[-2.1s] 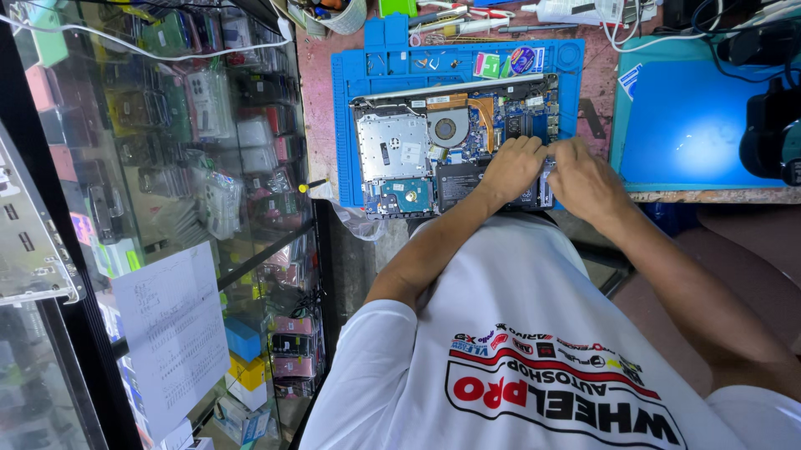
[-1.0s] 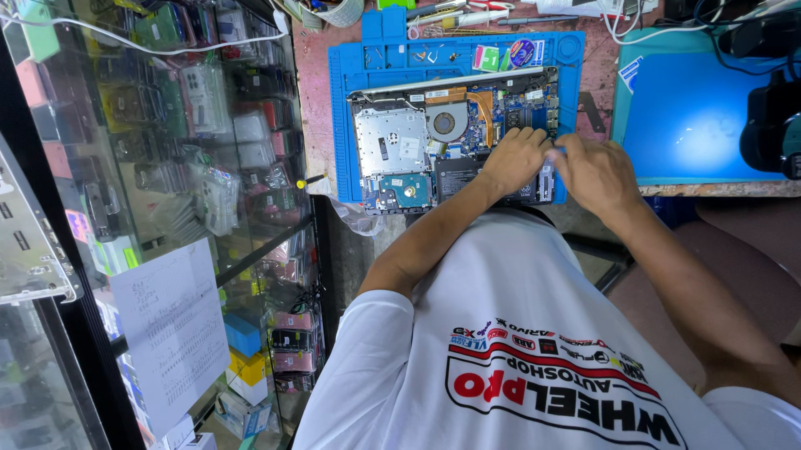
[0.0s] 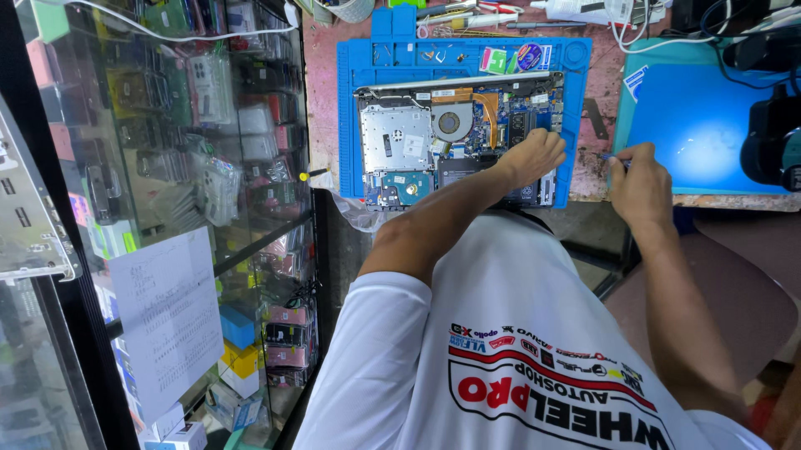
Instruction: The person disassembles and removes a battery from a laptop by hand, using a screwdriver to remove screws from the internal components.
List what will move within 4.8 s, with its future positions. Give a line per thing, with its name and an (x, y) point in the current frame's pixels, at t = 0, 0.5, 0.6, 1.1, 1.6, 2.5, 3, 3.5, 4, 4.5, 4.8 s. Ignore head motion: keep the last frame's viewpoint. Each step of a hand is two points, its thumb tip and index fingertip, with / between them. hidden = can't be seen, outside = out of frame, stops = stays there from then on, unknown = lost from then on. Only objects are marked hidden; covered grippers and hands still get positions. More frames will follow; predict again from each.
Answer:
small blue screwdriver: (618, 161) (618, 162) (619, 163) (622, 162) (627, 167) (636, 163) (633, 159) (552, 162) (475, 167) (457, 168) hidden
left hand: (543, 159)/(545, 152) (543, 161)/(536, 161) (554, 163)/(535, 159) (548, 169)/(554, 164) (541, 172)/(547, 165) (560, 173)/(562, 166) (415, 51)/(411, 53) (411, 121)/(413, 114) (449, 192)/(439, 171) (452, 186)/(443, 163) (455, 172)/(452, 158)
right hand: (615, 159)/(631, 155) (614, 160)/(628, 157) (616, 161)/(630, 158) (621, 162)/(634, 160) (624, 165)/(637, 163) (632, 163)/(645, 161) (628, 157)/(644, 157) (543, 156)/(554, 149) (469, 168)/(475, 162) (456, 169)/(468, 163) (453, 171)/(446, 161)

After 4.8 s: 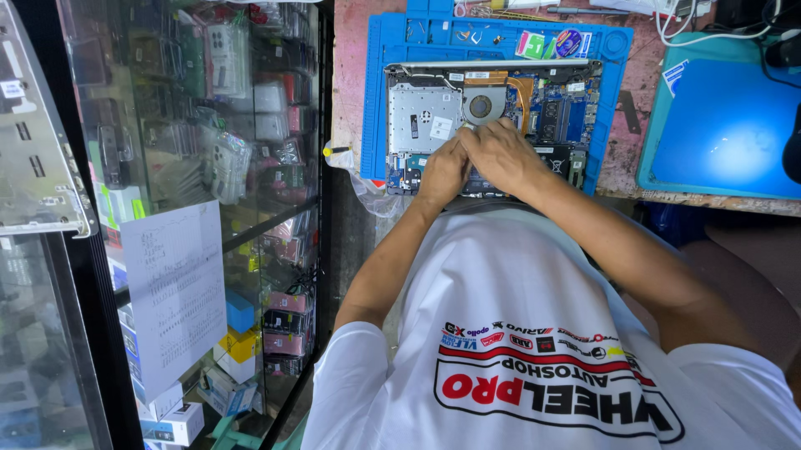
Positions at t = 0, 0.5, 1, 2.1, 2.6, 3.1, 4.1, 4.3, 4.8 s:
small blue screwdriver: hidden hidden hidden (465, 127) (489, 130) (636, 123) (614, 128) stops
left hand: (472, 154)/(470, 139) (426, 83)/(436, 64) (426, 29)/(423, 8) (452, 140)/(455, 132) (458, 136)/(456, 131) (461, 136)/(457, 129) (458, 144)/(461, 139) (458, 142)/(459, 138) (457, 138)/(452, 137)
right hand: (472, 150)/(466, 139) (470, 137)/(462, 118) (472, 138)/(464, 115) (468, 127)/(461, 111) (491, 134)/(488, 122) (641, 135)/(654, 123) (608, 148)/(620, 129) stops

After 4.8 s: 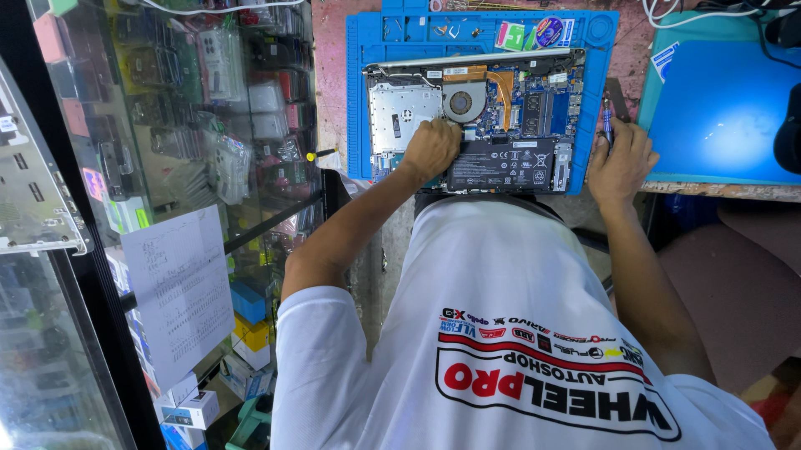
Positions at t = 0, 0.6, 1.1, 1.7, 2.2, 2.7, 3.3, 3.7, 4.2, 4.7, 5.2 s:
left hand: (449, 140)/(444, 139) (448, 144)/(451, 135) (451, 144)/(454, 138) (451, 126)/(445, 121) (384, 20)/(378, 11) (462, 195)/(455, 145) (462, 196)/(450, 142) (462, 197)/(449, 145) (464, 194)/(468, 152) (460, 198)/(479, 152) (458, 197)/(475, 148)
right hand: (603, 145)/(615, 124) (603, 147)/(616, 125) (602, 148)/(616, 125) (605, 150)/(619, 127) (542, 173)/(574, 130) (532, 195)/(552, 139) (531, 201)/(556, 139) (532, 198)/(556, 143) (531, 198)/(543, 147) (531, 199)/(540, 144) (534, 190)/(544, 144)

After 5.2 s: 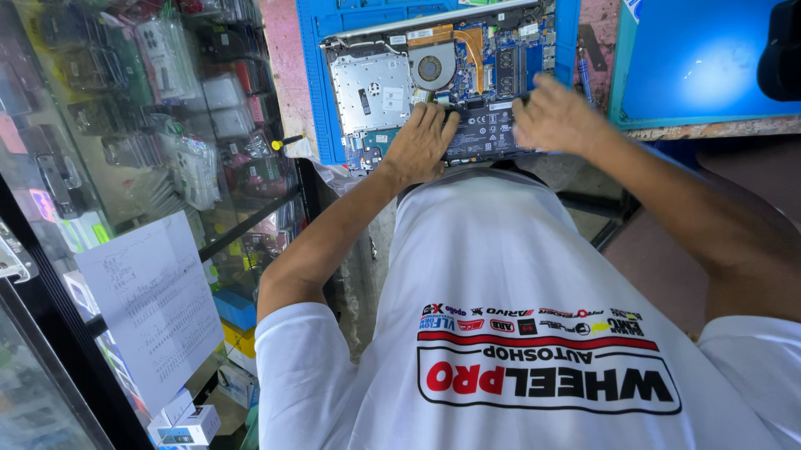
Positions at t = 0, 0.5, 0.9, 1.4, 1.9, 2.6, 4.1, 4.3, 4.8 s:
black laptop battery: (483, 131) (488, 129) (484, 139) (478, 131) (481, 130) (480, 130) (499, 127) (459, 144) outside
left hand: (438, 167)/(448, 111) (439, 162)/(447, 112) (433, 152)/(429, 122) (446, 174)/(435, 106) (447, 169)/(436, 104) (443, 165)/(441, 104) (452, 177)/(453, 112) (425, 172)/(409, 139) outside/(6, 293)
right hand: (515, 148)/(520, 97) (525, 169)/(532, 141) (524, 170)/(540, 140) (505, 164)/(509, 96) (505, 161)/(513, 92) (510, 156)/(511, 100) (540, 121)/(538, 110) (499, 116)/(493, 105) (480, 131)/(469, 129)

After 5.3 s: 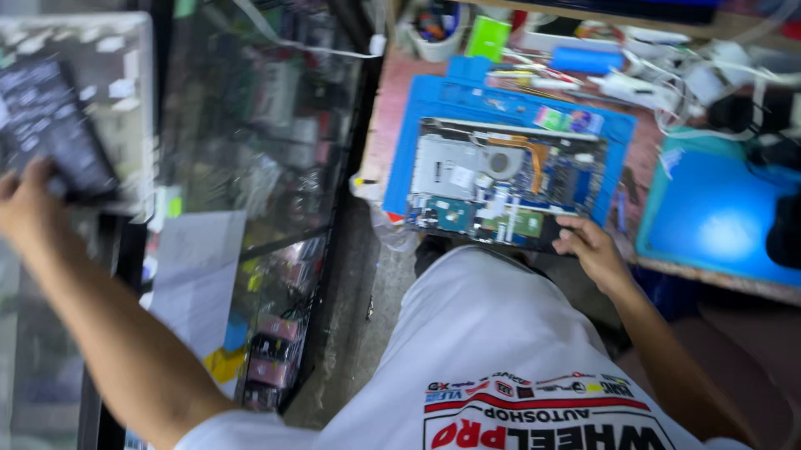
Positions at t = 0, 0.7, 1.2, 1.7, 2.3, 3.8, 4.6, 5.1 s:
small blue screwdriver: (622, 207) (622, 208) (618, 199) (645, 190) (664, 229) hidden (615, 143) hidden
blue round-logo sticker packet: (584, 122) (584, 122) (584, 122) (584, 122) (569, 93) (551, 89) stops
left hand: (42, 162)/(26, 165) (370, 184)/(363, 165) (412, 167)/(394, 157) (518, 119)/(521, 103) (577, 87)/(573, 79) (535, 179)/(540, 162) (498, 207)/(494, 189) (520, 193)/(519, 173)
right hand: (566, 236)/(560, 224) (614, 222)/(629, 220) (614, 209)/(623, 214) (645, 194)/(657, 185) (664, 221)/(674, 219) (595, 155)/(613, 135) (576, 168)/(574, 163) (566, 171)/(571, 161)

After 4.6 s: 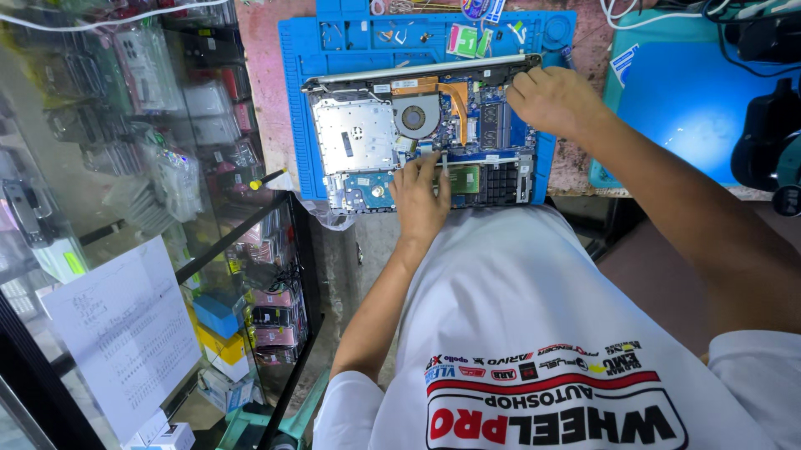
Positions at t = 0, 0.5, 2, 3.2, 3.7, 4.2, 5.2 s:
left hand: (445, 172)/(436, 152) (467, 149)/(460, 125) (491, 97)/(498, 82) (498, 93)/(503, 79) (481, 87)/(479, 81) (497, 96)/(504, 77) (506, 93)/(508, 75)
right hand: (528, 100)/(525, 95) (518, 104)/(521, 92) (515, 104)/(520, 90) (517, 90)/(520, 82) (493, 81)/(488, 78) (515, 109)/(517, 100) (522, 88)/(526, 79)

